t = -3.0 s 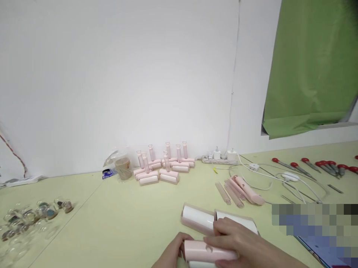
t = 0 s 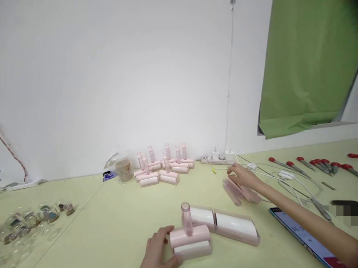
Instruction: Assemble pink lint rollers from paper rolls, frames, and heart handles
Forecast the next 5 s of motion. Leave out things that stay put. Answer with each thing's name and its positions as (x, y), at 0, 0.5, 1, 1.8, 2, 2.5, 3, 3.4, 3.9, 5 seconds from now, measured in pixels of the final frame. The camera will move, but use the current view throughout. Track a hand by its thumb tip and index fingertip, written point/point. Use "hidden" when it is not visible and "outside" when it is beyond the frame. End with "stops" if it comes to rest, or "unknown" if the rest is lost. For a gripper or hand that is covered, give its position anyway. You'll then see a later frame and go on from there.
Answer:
pink lint roller head with white roll: (190, 240) (194, 240) (195, 240) (195, 242) (196, 242) (195, 241) (195, 242) (195, 241) (196, 240) (197, 245)
pink heart handle insert: hidden hidden hidden (214, 194) (216, 196) (197, 188) (183, 198) (183, 196) (186, 198) (185, 199)
pink roller frame: (245, 190) (238, 187) (230, 191) (216, 198) (216, 197) hidden hidden hidden (214, 194) (214, 194)
left hand: (174, 261)/(173, 229) (200, 214)/(195, 194) (199, 210)/(199, 215) (196, 216)/(200, 215) (198, 215)/(201, 196) (183, 204)/(198, 216) (177, 199)/(196, 220) (173, 196)/(195, 216) (178, 205)/(193, 220) (176, 200)/(193, 221)
right hand: (230, 175)/(228, 176) (234, 185)/(236, 184) unknown

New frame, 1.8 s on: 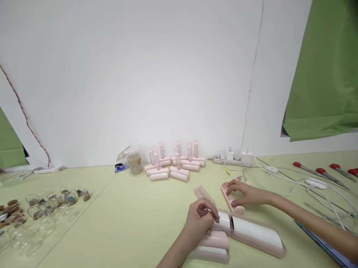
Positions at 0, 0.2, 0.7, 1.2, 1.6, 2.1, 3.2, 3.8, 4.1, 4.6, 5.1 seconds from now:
pink lint roller head with white roll: (211, 243) (212, 244) (212, 243) (212, 244) (212, 243) (213, 242) (215, 248) (215, 244) (217, 247) (215, 251) (208, 245)
translucent pink roller cover: (211, 256) (212, 256) (211, 256) (211, 256) (211, 255) (214, 255) (215, 262) (216, 256) (217, 260) (215, 264) (211, 257)
pink heart handle insert: (231, 196) (234, 198) (218, 188) (204, 198) (203, 196) (206, 198) (205, 199) (205, 196) (205, 198) (204, 203) (201, 203)
left hand: (212, 217)/(217, 217) (214, 216)/(217, 197) (199, 204)/(214, 217) (192, 197)/(211, 221) (188, 194)/(211, 217) (193, 203)/(208, 220) (191, 198)/(208, 222) (196, 197)/(207, 218) (195, 197)/(203, 224) (192, 199)/(206, 222) outside/(196, 234)
right hand: (234, 204)/(230, 199) (231, 196)/(235, 195) (215, 194)/(210, 187) (204, 208)/(204, 204) (199, 201)/(208, 205) (197, 205)/(187, 201) (192, 201)/(187, 207) (196, 205)/(183, 201) (193, 207)/(185, 206) (199, 213)/(203, 219) (221, 194)/(211, 186)

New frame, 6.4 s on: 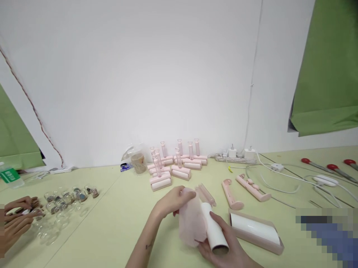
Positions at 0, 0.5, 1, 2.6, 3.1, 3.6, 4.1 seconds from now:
white paper roll: (214, 229) (214, 235) (195, 215) (201, 212) (200, 212) (184, 206) (182, 206)
translucent pink roller cover: (191, 220) (186, 204) hidden (190, 206) stops
round pink end cap: hidden (203, 238) (211, 219) (204, 224) (203, 227) (188, 223) (188, 223)
left hand: (192, 191)/(187, 197) (182, 206)/(177, 191) (186, 198)/(185, 190) (197, 197)/(207, 202) (197, 197)/(207, 202) (178, 187)/(188, 194) (177, 187)/(185, 194)
right hand: (208, 212)/(202, 216) (205, 217)/(199, 225) (212, 210)/(203, 208) (213, 235)/(199, 222) (210, 234)/(197, 225) (203, 183)/(201, 182) unknown

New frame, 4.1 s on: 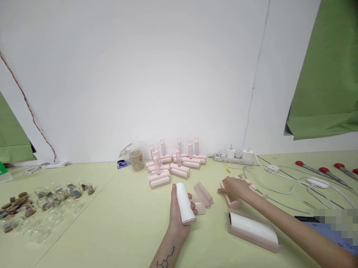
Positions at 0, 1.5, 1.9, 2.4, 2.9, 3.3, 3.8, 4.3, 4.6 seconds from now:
white paper roll: (185, 204) (211, 234) (210, 241) (200, 220) (198, 214) (198, 231) (203, 228) stops
translucent pink roller cover: (197, 208) (197, 208) (197, 208) (197, 208) (200, 229) (200, 235) (203, 234) (204, 234) (208, 235)
pink roller frame: hidden (226, 241) (222, 246) (212, 218) (200, 202) (198, 220) (202, 219) (201, 220) (200, 224)
translucent pink handle tube: (206, 193) (206, 193) (206, 193) (206, 193) (206, 193) (206, 193) (211, 186) (200, 202) (205, 205)
left hand: (178, 185)/(186, 192) (219, 263)/(212, 226) (216, 267)/(215, 236) (210, 218)/(204, 199) (185, 234)/(183, 210) (187, 244)/(185, 218) (190, 237)/(188, 211) (191, 238)/(187, 211) (203, 254)/(185, 226)

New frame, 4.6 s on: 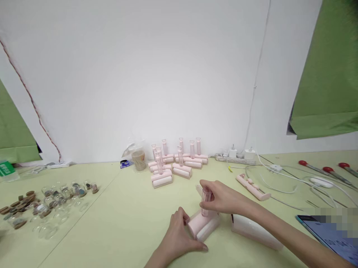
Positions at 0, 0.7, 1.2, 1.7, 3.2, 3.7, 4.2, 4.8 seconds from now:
white paper roll: (206, 228) (206, 235) (208, 235) (208, 234) (208, 235) (208, 237) (185, 218) (172, 192)
translucent pink roller cover: (209, 232) (207, 241) (209, 241) (208, 238) (208, 241) (209, 244) (186, 223) (172, 196)
pink roller frame: (201, 221) (205, 225) (209, 226) (209, 226) (209, 227) (208, 229) (183, 210) (171, 186)
translucent pink handle tube: (206, 203) (203, 209) (203, 206) (205, 209) (204, 207) (205, 212) (180, 195) (169, 176)
pink heart handle insert: hidden (249, 176) (249, 178) (203, 187) (204, 188) (207, 194) (179, 180) (168, 165)
white paper roll: (255, 229) (255, 229) (255, 229) (255, 229) (255, 229) (255, 229) (255, 229) (267, 231)
translucent pink handle tube: (200, 191) (200, 191) (200, 191) (200, 191) hidden hidden (203, 195) (255, 224)
left hand: (205, 251)/(187, 224) (192, 246)/(189, 218) (221, 203)/(214, 198) (221, 207)/(211, 214) (211, 217)/(214, 204) (219, 217)/(217, 211) (177, 222)/(178, 206) (219, 230)/(208, 205)
right hand: (206, 204)/(211, 196) (243, 176)/(242, 177) (242, 173)/(243, 174) (204, 193)/(206, 193) (200, 196)/(188, 206) (199, 201)/(181, 187) (201, 192)/(203, 190) (257, 232)/(240, 212)

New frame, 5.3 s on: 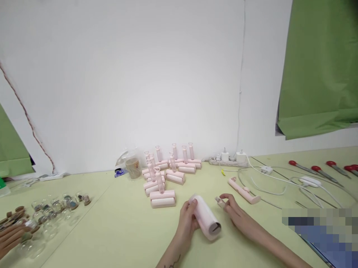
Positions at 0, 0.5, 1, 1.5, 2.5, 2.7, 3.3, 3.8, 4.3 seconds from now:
white paper roll: (205, 217) (213, 214) (231, 216) (227, 232) (218, 241) (217, 240) (206, 200) (209, 206) (195, 214)
translucent pink roller cover: (203, 225) (211, 211) (195, 205) (191, 213) (190, 213) (190, 213) (190, 213) (190, 213) hidden
translucent pink handle tube: (222, 204) (224, 207) (226, 211) (229, 215) stops
round pink end cap: hidden hidden (218, 213) (206, 218) (206, 221) (208, 223) hidden hidden hidden
round pink end cap: hidden hidden (221, 221) (218, 240) hidden hidden (230, 195) (224, 204) (200, 230)
left hand: (196, 199)/(198, 202) (216, 193)/(209, 189) (186, 194)/(180, 184) (203, 223)/(203, 210) (202, 225)/(204, 209) (210, 233)/(208, 214) (193, 197)/(190, 192) (196, 204)/(194, 201) (185, 198)/(193, 198)
right hand: (222, 202)/(217, 203) (225, 200)/(206, 201) (226, 200)/(216, 200) (220, 210)/(209, 218) (207, 224)/(208, 249) (207, 224)/(208, 248) (231, 197)/(236, 182) (228, 223)/(225, 198) (214, 267)/(200, 254)

